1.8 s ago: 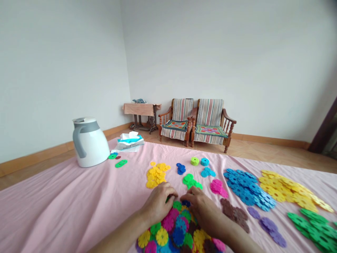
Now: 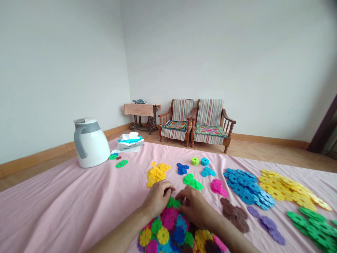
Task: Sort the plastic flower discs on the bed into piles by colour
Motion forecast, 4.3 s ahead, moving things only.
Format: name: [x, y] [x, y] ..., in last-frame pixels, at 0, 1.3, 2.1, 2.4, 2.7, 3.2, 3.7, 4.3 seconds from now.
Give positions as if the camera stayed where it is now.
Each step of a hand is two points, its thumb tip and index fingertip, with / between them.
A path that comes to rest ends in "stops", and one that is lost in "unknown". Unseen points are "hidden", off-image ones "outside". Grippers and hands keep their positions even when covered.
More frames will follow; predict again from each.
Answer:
green flower disc: [177, 204] [192, 184] hidden hidden hidden hidden hidden hidden
green flower disc: hidden hidden [175, 209] [176, 210] [184, 193] hidden hidden hidden
green flower disc: [171, 202] [171, 202] [171, 202] [171, 202] [171, 202] [173, 206] [185, 190] [187, 189]
left hand: [170, 191]/[177, 193] [170, 185]/[175, 185] [168, 186]/[173, 187] stops
right hand: [183, 210]/[176, 202] [181, 207]/[174, 200] [176, 216]/[175, 207] [180, 218]/[178, 209] [189, 193]/[188, 193] [178, 212]/[173, 204] [190, 190]/[187, 190] [195, 225]/[185, 215]

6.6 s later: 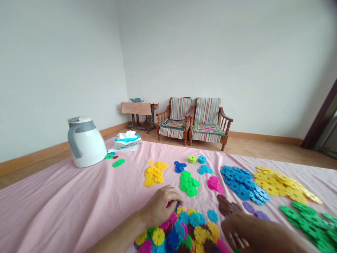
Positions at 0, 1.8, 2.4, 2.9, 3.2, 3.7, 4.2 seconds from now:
green flower disc: hidden [189, 223] [186, 222] [187, 218] [181, 190] hidden hidden
left hand: [176, 202]/[185, 206] [179, 203]/[186, 205] [184, 231]/[191, 226] [189, 220]/[185, 219] [179, 189]/[178, 192] [186, 188]/[190, 188] [193, 214]/[194, 213]
right hand: [244, 251]/[233, 246] [213, 217]/[222, 241] [210, 217]/[219, 238] stops

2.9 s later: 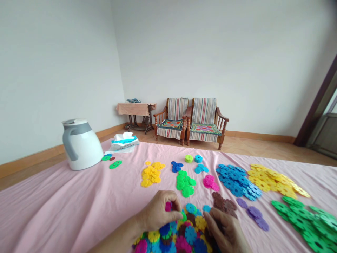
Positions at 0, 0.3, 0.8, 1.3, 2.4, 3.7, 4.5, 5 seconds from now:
green flower disc: [183, 216] [178, 189] hidden hidden hidden hidden hidden hidden
green flower disc: hidden hidden hidden [192, 212] [186, 187] hidden hidden hidden
green flower disc: hidden hidden hidden hidden hidden [205, 250] [183, 183] hidden
left hand: [184, 218]/[181, 217] [175, 189]/[175, 191] [182, 187]/[186, 187] [189, 212]/[190, 211] [186, 185]/[184, 184] outside [179, 185]/[181, 176] [183, 188]/[186, 189]
right hand: [204, 214]/[214, 234] [204, 214]/[215, 233] [203, 213]/[214, 233] [204, 214]/[215, 233] [204, 213]/[215, 232] [211, 207]/[219, 227] [211, 208]/[216, 230] outside/[192, 249]

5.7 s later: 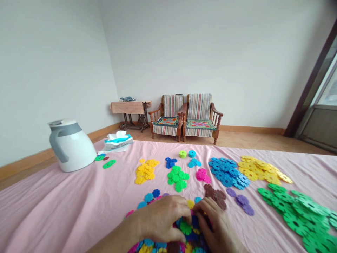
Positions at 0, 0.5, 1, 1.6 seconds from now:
green flower disc: [185, 228] [182, 226] [176, 180] hidden
left hand: [191, 250]/[191, 230] [189, 237]/[188, 235] [172, 182]/[174, 175] [182, 209]/[183, 212]
right hand: [199, 213]/[195, 219] [198, 213]/[195, 217] [199, 212]/[194, 217] outside/[184, 230]

